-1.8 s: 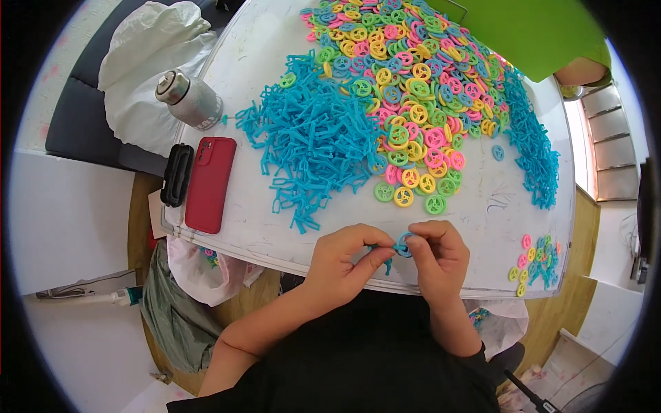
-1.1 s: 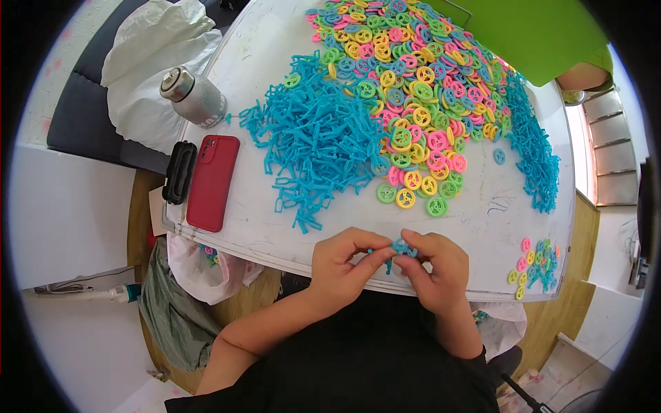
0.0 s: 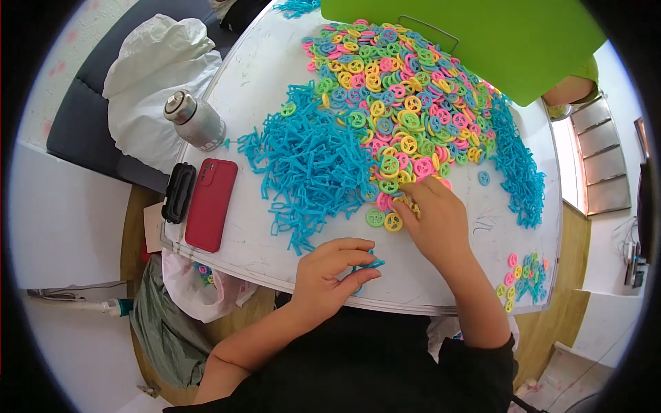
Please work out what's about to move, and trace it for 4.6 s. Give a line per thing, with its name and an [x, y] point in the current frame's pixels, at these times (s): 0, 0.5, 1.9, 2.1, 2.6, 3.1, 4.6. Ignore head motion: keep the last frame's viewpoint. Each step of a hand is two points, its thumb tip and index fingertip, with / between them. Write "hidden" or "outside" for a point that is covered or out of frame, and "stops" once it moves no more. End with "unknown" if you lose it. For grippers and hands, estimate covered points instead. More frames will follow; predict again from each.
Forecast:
teal plastic bike frame: [368, 265] [361, 257] [367, 272] [367, 273] [155, 283] hidden hidden
blue plastic wheel: [356, 290] hidden [360, 295] [364, 295] [160, 295] hidden hidden
blue plastic wheel: hidden [417, 228] [387, 267] [388, 268] [156, 269] hidden hidden
yellow plastic wheel: [400, 209] [400, 209] [400, 209] [400, 209] [400, 209] [400, 209] [397, 261]
left hand: [371, 275]/[370, 258] [362, 267]/[364, 255] [375, 284]/[373, 256] [374, 284]/[372, 257] [155, 276]/[147, 269] [298, 266]/[290, 253] [377, 272]/[381, 255]
right hand: [406, 201]/[407, 194] [422, 225]/[420, 218] [392, 278]/[385, 252] [393, 279]/[385, 252] [433, 256]/[434, 236] [381, 272]/[375, 256] [402, 257]/[399, 255]

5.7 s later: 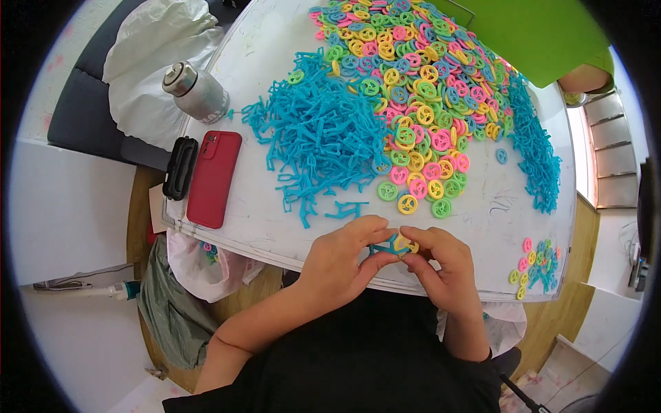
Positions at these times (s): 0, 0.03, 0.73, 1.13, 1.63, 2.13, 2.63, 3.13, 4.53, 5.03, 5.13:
teal plastic bike frame: [384, 248] [383, 247] [383, 261] [382, 251] [395, 250] [395, 254] [391, 256] [251, 264] hidden hidden hidden
yellow plastic wheel: [406, 245] [405, 244] [396, 265] [397, 267] [402, 259] [395, 261] [390, 271] [261, 272] hidden hidden hidden
yellow plastic wheel: [407, 204] [407, 204] [407, 204] [413, 228] [408, 243] [408, 241] [403, 244] [260, 251] hidden hidden hidden
teal plastic bike frame: [348, 210] [348, 210] [348, 210] [348, 210] [348, 210] [348, 210] [348, 210] [348, 210] [382, 248] [395, 243] [393, 242]
green plastic wheel: [442, 208] [442, 208] [442, 208] [442, 208] [442, 208] [442, 208] [442, 208] [442, 208] [442, 207] [414, 243] [410, 243]
left hand: [390, 260]/[386, 229] [390, 260]/[385, 231] [371, 269]/[383, 255] [378, 249]/[384, 239] [385, 252]/[390, 239] [390, 255]/[389, 247] [385, 255]/[384, 247] [239, 260]/[234, 256] [384, 257]/[387, 243] [390, 254]/[398, 235] [389, 255]/[395, 235]
right hand: [410, 252]/[407, 225] [410, 252]/[405, 226] [416, 223]/[416, 196] [414, 238]/[416, 220] [407, 237]/[403, 235] [408, 243]/[411, 215] [401, 255]/[403, 225] [406, 255]/[409, 217] [445, 213]/[449, 202] [414, 248]/[412, 238] [412, 245]/[410, 238]

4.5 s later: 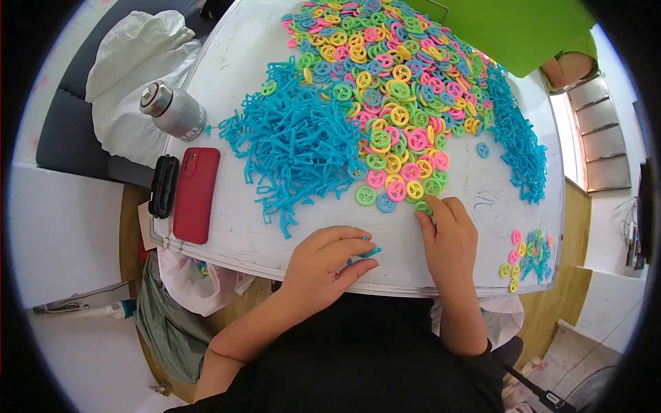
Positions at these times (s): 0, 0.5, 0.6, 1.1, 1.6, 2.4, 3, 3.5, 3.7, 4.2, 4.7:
teal plastic bike frame: [365, 253] [377, 247] [375, 246] [370, 254] [368, 255] [372, 276] [372, 257] [379, 256] [380, 257] [385, 260] [379, 263]
green plastic wheel: [423, 208] [392, 247] [389, 248] [390, 250] [384, 253] [383, 271] [385, 270] [386, 266] [388, 266] [384, 267] [374, 272]
green plastic wheel: hidden [424, 206] [424, 206] [424, 206] [424, 206] [425, 208] [410, 228] [388, 252] [388, 250] [390, 249] [383, 253]
left hand: [367, 262]/[369, 248] [373, 259]/[378, 239] [371, 260]/[375, 240] [375, 264]/[374, 242] [372, 268]/[359, 234] [361, 276]/[375, 260] [367, 256]/[371, 241] [369, 259]/[373, 245] [370, 259]/[375, 246] [373, 264]/[377, 255] [371, 263]/[366, 254]
right hand: [427, 213]/[430, 201] [395, 252]/[393, 242] [393, 249]/[391, 242] [394, 247]/[393, 231] [388, 263]/[383, 240] [423, 224]/[430, 208] [417, 237]/[417, 226] [394, 248]/[398, 248] [396, 247]/[399, 247] [395, 246]/[397, 246] [388, 260]/[389, 233]

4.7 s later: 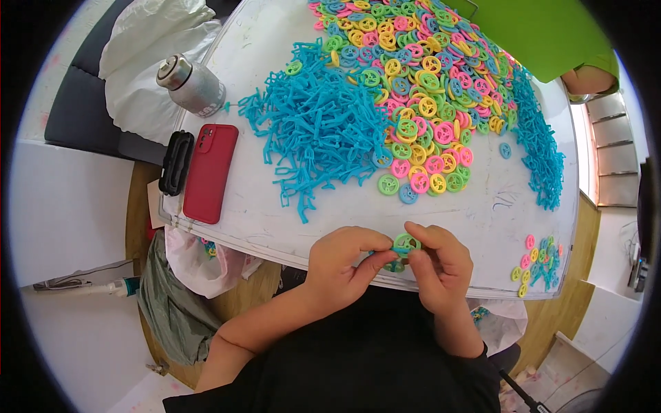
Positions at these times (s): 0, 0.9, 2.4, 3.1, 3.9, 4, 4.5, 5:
teal plastic bike frame: [397, 255] [297, 267] hidden hidden hidden hidden hidden hidden
green plastic wheel: [396, 264] [311, 273] hidden hidden hidden hidden hidden hidden
green plastic wheel: [406, 245] [307, 261] hidden hidden hidden hidden hidden hidden
teal plastic bike frame: hidden hidden [354, 228] [367, 212] [394, 222] [394, 228] [384, 235] [393, 241]
pink plastic wheel: [419, 183] [419, 183] [419, 182] [427, 189] [420, 223] [419, 218] [412, 231] [417, 232]
left hand: [390, 254]/[386, 245] [280, 278]/[275, 274] [356, 242]/[365, 236] [372, 218]/[379, 201] [391, 235]/[398, 215] [395, 239]/[406, 222] [394, 245]/[390, 212] [390, 270]/[400, 248]
right hand: [408, 253]/[411, 225] [411, 252]/[410, 216] [424, 193]/[425, 173] [426, 196]/[431, 177] [423, 215]/[419, 216] [424, 213]/[420, 215] [414, 239]/[411, 214] [423, 232]/[410, 214]

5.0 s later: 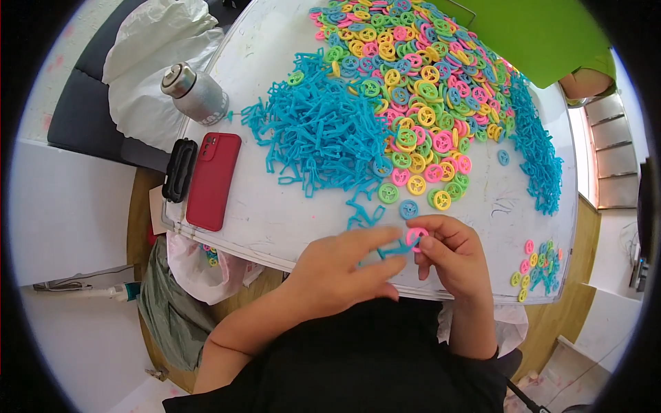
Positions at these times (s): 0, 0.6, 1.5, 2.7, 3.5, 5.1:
teal plastic bike frame: [393, 249] [372, 241] [400, 245] [375, 254] [385, 258] hidden
pink plastic wheel: [416, 240] [396, 248] hidden [383, 267] [385, 271] hidden
pink plastic wheel: [400, 177] [402, 175] [410, 241] [405, 244] [401, 249] hidden
teal plastic bike frame: [357, 220] [357, 220] [357, 220] [357, 220] [357, 220] [348, 240]
left hand: [389, 277]/[400, 255] [364, 247]/[371, 231] [393, 250]/[398, 237] [382, 254]/[382, 245] [384, 260]/[383, 249] [311, 238]/[316, 227]
right hand: [422, 239]/[409, 222] [402, 182]/[408, 169] [414, 233]/[409, 231] [409, 254]/[406, 226] [400, 263]/[401, 234] [354, 267]/[347, 249]

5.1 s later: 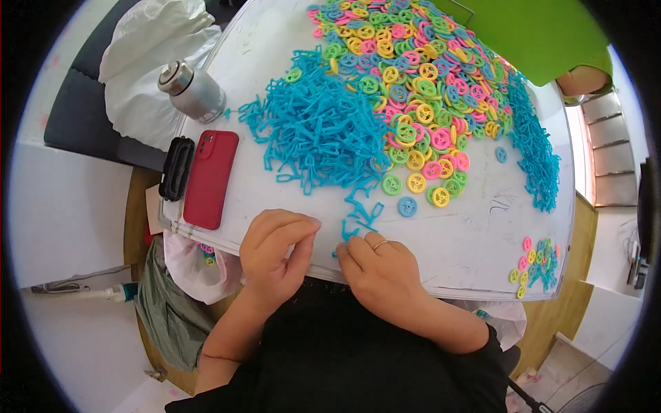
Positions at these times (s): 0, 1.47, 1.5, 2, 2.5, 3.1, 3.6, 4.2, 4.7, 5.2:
teal plastic bike frame: [347, 237] [384, 251] [384, 250] [390, 248] [386, 250] [391, 250] [385, 258] [368, 254] [382, 267] [375, 248]
yellow plastic wheel: [440, 196] [447, 198] [445, 208] [410, 244] [409, 236] [402, 244] [402, 247] [386, 238] [369, 290] [365, 273]
left hand: [310, 236]/[315, 224] [379, 251]/[385, 238] [379, 250]/[385, 236] [386, 252]/[390, 239] [390, 257]/[394, 243] [388, 256]/[387, 246] [386, 263]/[385, 249] [373, 246]/[369, 241] [385, 281]/[386, 255] [375, 259]/[376, 243]
right hand: [353, 264]/[346, 246] [450, 208]/[450, 195] [447, 215]/[447, 201] [411, 249]/[405, 239] [408, 237]/[405, 230] [405, 255]/[399, 233] [403, 262]/[401, 232] [383, 282]/[379, 273] [402, 266]/[400, 256] [424, 196]/[418, 182]

